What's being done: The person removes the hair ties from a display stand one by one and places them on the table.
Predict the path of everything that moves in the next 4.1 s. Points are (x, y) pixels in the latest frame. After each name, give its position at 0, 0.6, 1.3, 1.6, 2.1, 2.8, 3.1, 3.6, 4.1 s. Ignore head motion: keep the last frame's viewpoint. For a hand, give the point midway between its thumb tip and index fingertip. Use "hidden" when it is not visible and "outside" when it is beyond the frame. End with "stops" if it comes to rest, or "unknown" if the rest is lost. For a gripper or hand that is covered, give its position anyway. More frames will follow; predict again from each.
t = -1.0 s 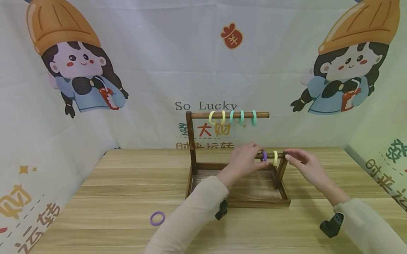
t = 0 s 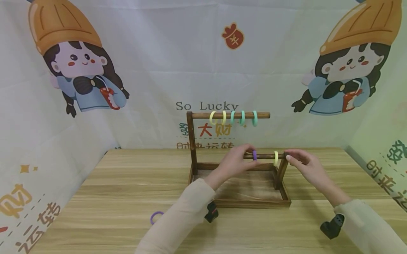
purple hair tie: (255, 155) (247, 154) (237, 155) (234, 157) (229, 161) (224, 170) (223, 175) (221, 184) (218, 190)
left hand: (249, 156) (242, 155) (233, 154) (230, 156) (225, 159) (222, 168) (221, 173) (219, 181) (215, 187)

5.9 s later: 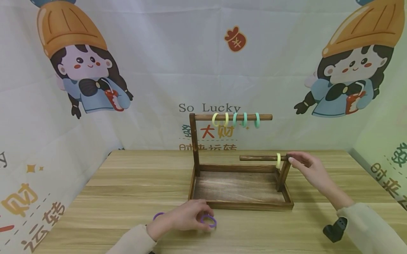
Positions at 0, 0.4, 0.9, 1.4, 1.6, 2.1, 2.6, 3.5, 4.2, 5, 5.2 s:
left hand: (207, 217) (206, 218) (204, 218) (209, 211) (215, 206) (224, 189) (227, 172) (235, 156) (249, 152) (263, 154) (265, 154)

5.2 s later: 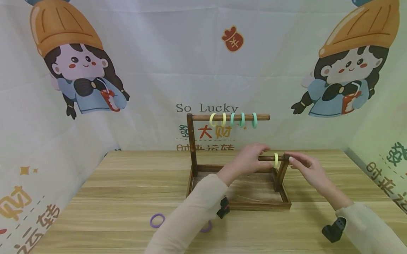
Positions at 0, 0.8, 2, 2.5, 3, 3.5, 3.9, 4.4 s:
yellow hair tie: (276, 160) (276, 158) (273, 158) (265, 158) (254, 156) (245, 156) (239, 157) (233, 161)
left hand: (262, 155) (267, 157) (265, 158) (258, 158) (248, 157) (240, 157) (234, 158) (229, 160)

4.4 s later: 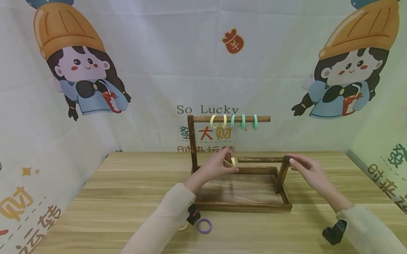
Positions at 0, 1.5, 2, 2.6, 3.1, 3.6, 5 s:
yellow hair tie: (233, 162) (234, 200) (234, 213) (230, 225) (230, 227) stops
left hand: (230, 162) (231, 197) (230, 210) (228, 221) (226, 224) (225, 224) (193, 186)
right hand: (278, 155) (278, 155) (277, 155) (277, 155) (278, 155) (277, 155) (272, 123)

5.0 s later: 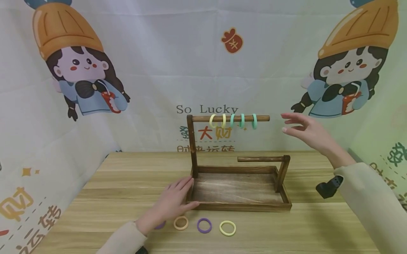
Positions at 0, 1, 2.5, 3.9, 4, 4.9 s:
mint green hair tie: (255, 121) (255, 121) (256, 119) (263, 117) (264, 118) (276, 118)
right hand: (271, 122) (248, 118) (246, 119) (252, 118) (253, 118) (264, 115)

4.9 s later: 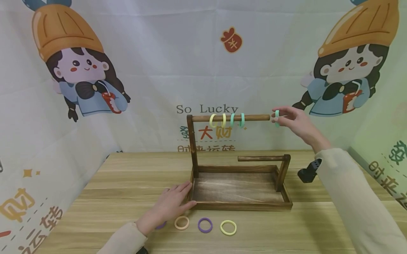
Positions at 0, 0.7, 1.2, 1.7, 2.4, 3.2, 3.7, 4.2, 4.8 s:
mint green hair tie: (277, 117) (281, 125) (281, 134) (279, 146) (274, 163) (265, 191) (259, 207) (257, 217) (256, 226)
right hand: (264, 115) (267, 123) (265, 133) (263, 142) (257, 159) (248, 187) (244, 202) (243, 212) (240, 221)

